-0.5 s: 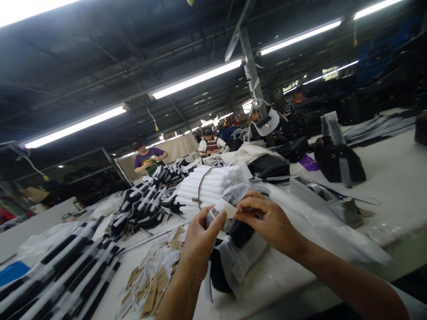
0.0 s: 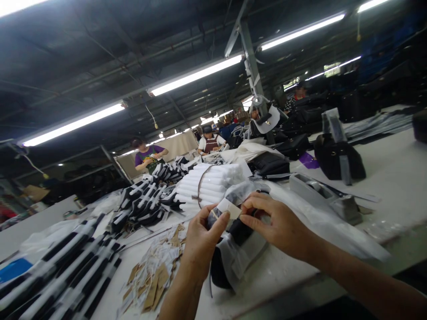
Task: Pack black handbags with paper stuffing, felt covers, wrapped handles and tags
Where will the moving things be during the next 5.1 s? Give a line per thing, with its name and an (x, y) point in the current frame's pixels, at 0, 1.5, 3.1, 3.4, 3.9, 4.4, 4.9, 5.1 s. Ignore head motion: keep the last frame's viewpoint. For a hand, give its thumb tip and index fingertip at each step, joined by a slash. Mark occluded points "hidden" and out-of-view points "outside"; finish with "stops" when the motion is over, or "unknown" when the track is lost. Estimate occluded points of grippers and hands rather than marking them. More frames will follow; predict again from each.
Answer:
coiled strap with white band: (222, 216) (226, 223) (211, 195) stops
brown and white hang tags on string: hidden hidden hidden hidden (184, 236) (170, 225) (167, 212) (187, 218)
left hand: (229, 211)/(225, 208) (236, 218)/(228, 215) (181, 223)/(183, 225) (189, 222)/(189, 223) (187, 222)/(185, 219) (159, 199)/(159, 199) (167, 188)/(170, 184) (180, 188)/(184, 187)

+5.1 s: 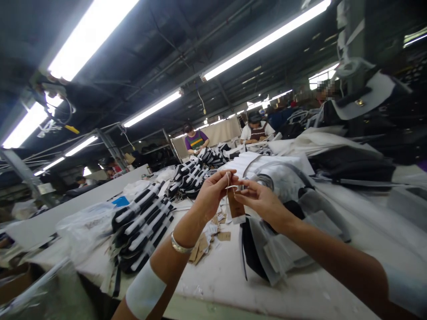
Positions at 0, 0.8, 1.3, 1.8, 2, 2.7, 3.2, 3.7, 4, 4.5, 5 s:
brown and white hang tags on string: (236, 204) (266, 209) (266, 232) (257, 238) (273, 245) (300, 260) (285, 246) (307, 265) (282, 230) (269, 229) (271, 234)
left hand: (232, 173)/(235, 173) (236, 178)/(246, 182) (248, 171)/(252, 163) (249, 165)/(262, 158) (255, 168)/(269, 158) (257, 170)/(264, 164) (269, 176)/(277, 170) (246, 207)/(252, 205) (234, 201)/(237, 201) (240, 210)/(246, 203) (236, 202)/(243, 204)
right hand: (234, 195)/(234, 185) (261, 196)/(255, 190) (260, 218)/(251, 206) (267, 232)/(260, 227) (276, 228)/(268, 235) (288, 235)/(266, 218) (281, 238)/(265, 213) (273, 226)/(272, 235) (253, 205)/(260, 215) (243, 207)/(246, 213) (244, 213)/(243, 209)

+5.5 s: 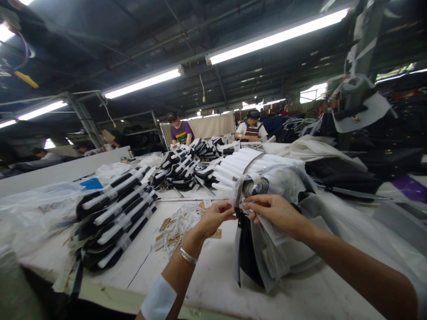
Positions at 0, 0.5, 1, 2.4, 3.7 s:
brown and white hang tags on string: (274, 233) (275, 236) (279, 239) (253, 228) (273, 235)
left hand: (239, 210)/(243, 207) (230, 207)/(231, 201) (231, 203)/(234, 208) (238, 221)/(238, 207) (235, 289)/(226, 273)
right hand: (246, 205)/(243, 204) (250, 212)/(244, 203) (251, 216)/(244, 205) (236, 214)/(224, 197) (261, 230)/(250, 222)

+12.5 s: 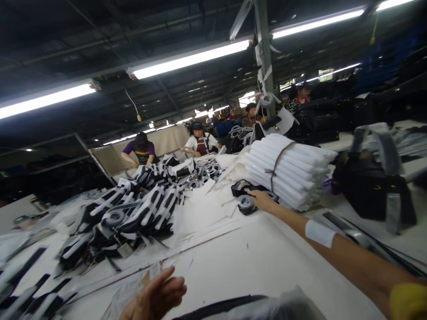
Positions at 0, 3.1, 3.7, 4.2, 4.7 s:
black handbag with gold clasp: (244, 311) hidden hidden outside outside
coiled grey strap: (246, 204) (246, 204) (232, 214) (223, 226) (223, 226)
coiled grey strap: hidden (267, 196) (247, 204) (242, 227) (242, 227)
right hand: (248, 199)/(247, 196) (258, 209)/(256, 204) (240, 215)/(239, 210) (303, 296)/(282, 268) (283, 303)/(276, 266)

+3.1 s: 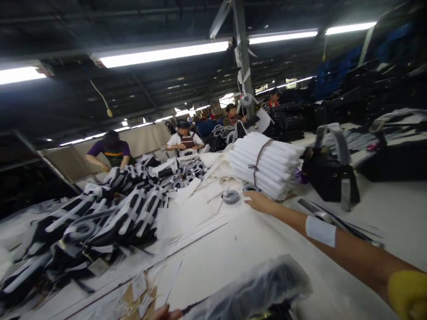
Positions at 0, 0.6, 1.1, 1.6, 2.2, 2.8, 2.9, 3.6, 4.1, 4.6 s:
coiled grey strap: (231, 196) (219, 210) (212, 223) stops
coiled grey strap: (251, 189) (233, 199) (230, 221) stops
right hand: (244, 202)/(242, 198) (228, 210)/(226, 206) (288, 274)/(269, 253) (272, 284)/(263, 252) outside outside outside outside/(230, 319) outside outside

